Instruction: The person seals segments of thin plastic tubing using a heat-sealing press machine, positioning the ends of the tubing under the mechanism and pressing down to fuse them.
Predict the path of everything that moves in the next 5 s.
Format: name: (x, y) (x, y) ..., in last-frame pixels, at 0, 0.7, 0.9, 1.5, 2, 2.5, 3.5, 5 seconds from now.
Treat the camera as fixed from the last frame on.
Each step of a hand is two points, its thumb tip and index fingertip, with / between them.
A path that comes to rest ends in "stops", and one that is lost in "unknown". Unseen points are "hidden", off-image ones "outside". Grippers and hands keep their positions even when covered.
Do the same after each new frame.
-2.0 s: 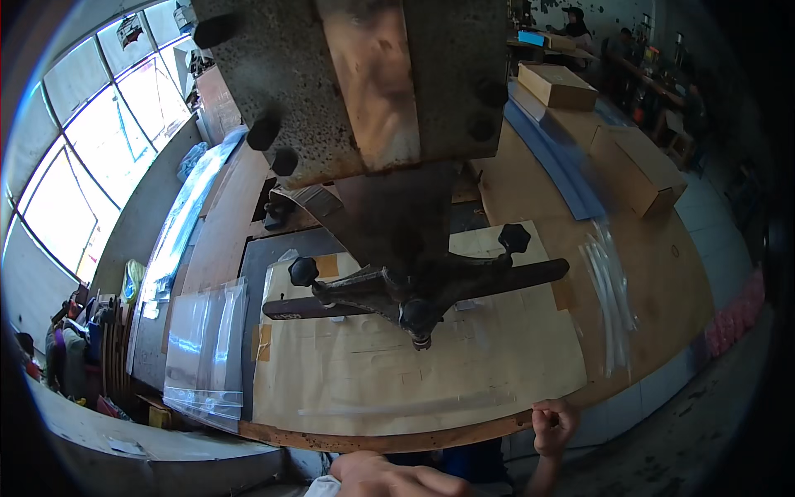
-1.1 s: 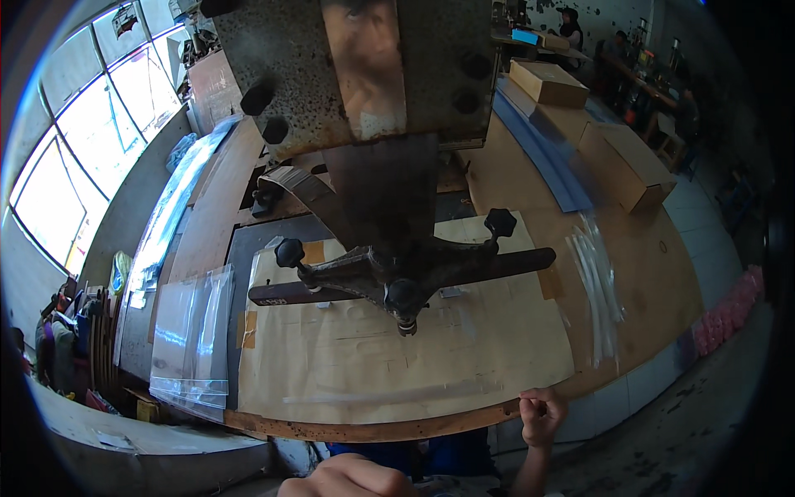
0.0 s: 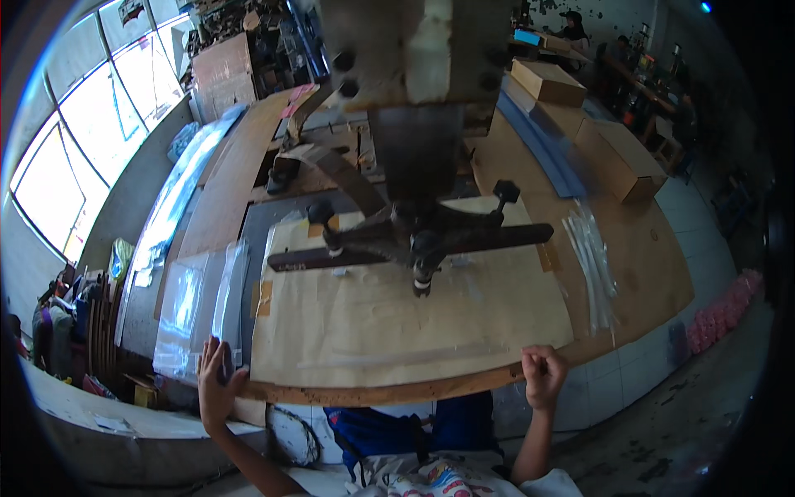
clear plastic sleeve: (211, 308) (209, 326) (206, 329) (303, 332) (329, 356) (339, 357) (386, 297) (400, 287)
left hand: (242, 368)/(222, 338) (220, 346)/(221, 338) (230, 333)/(237, 315) (351, 298)/(368, 273) (356, 326)/(364, 290) (356, 350)/(366, 313) (323, 301)/(333, 274) (350, 284)/(347, 256)
right hand: (523, 350)/(522, 349) (519, 347)/(516, 346) (519, 344)/(517, 342) (509, 343)/(507, 340) (403, 342)/(388, 318) (408, 318)/(398, 306) (464, 275)/(457, 267) (461, 271)/(464, 246)

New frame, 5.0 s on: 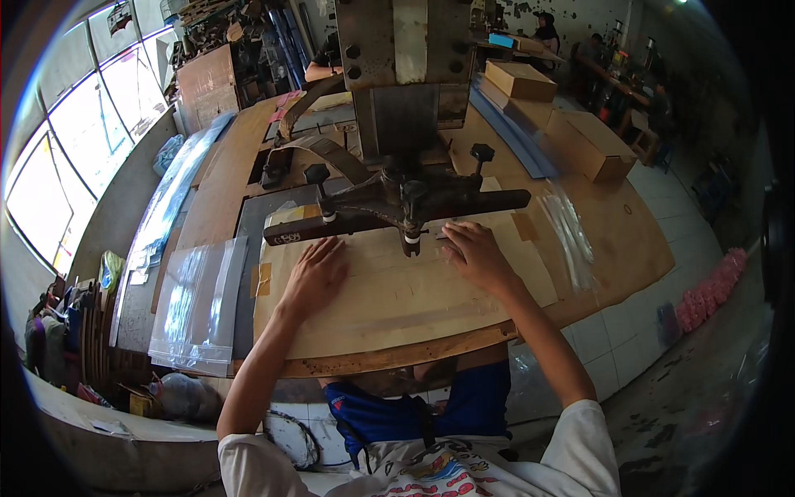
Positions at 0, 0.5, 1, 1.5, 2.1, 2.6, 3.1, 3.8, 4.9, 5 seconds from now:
left hand: (344, 263)/(339, 237) (347, 261)/(341, 233) (347, 263)/(352, 240) (344, 263)/(339, 239) (345, 263)/(342, 240) (334, 263)/(327, 241) (326, 262)/(323, 242) stops

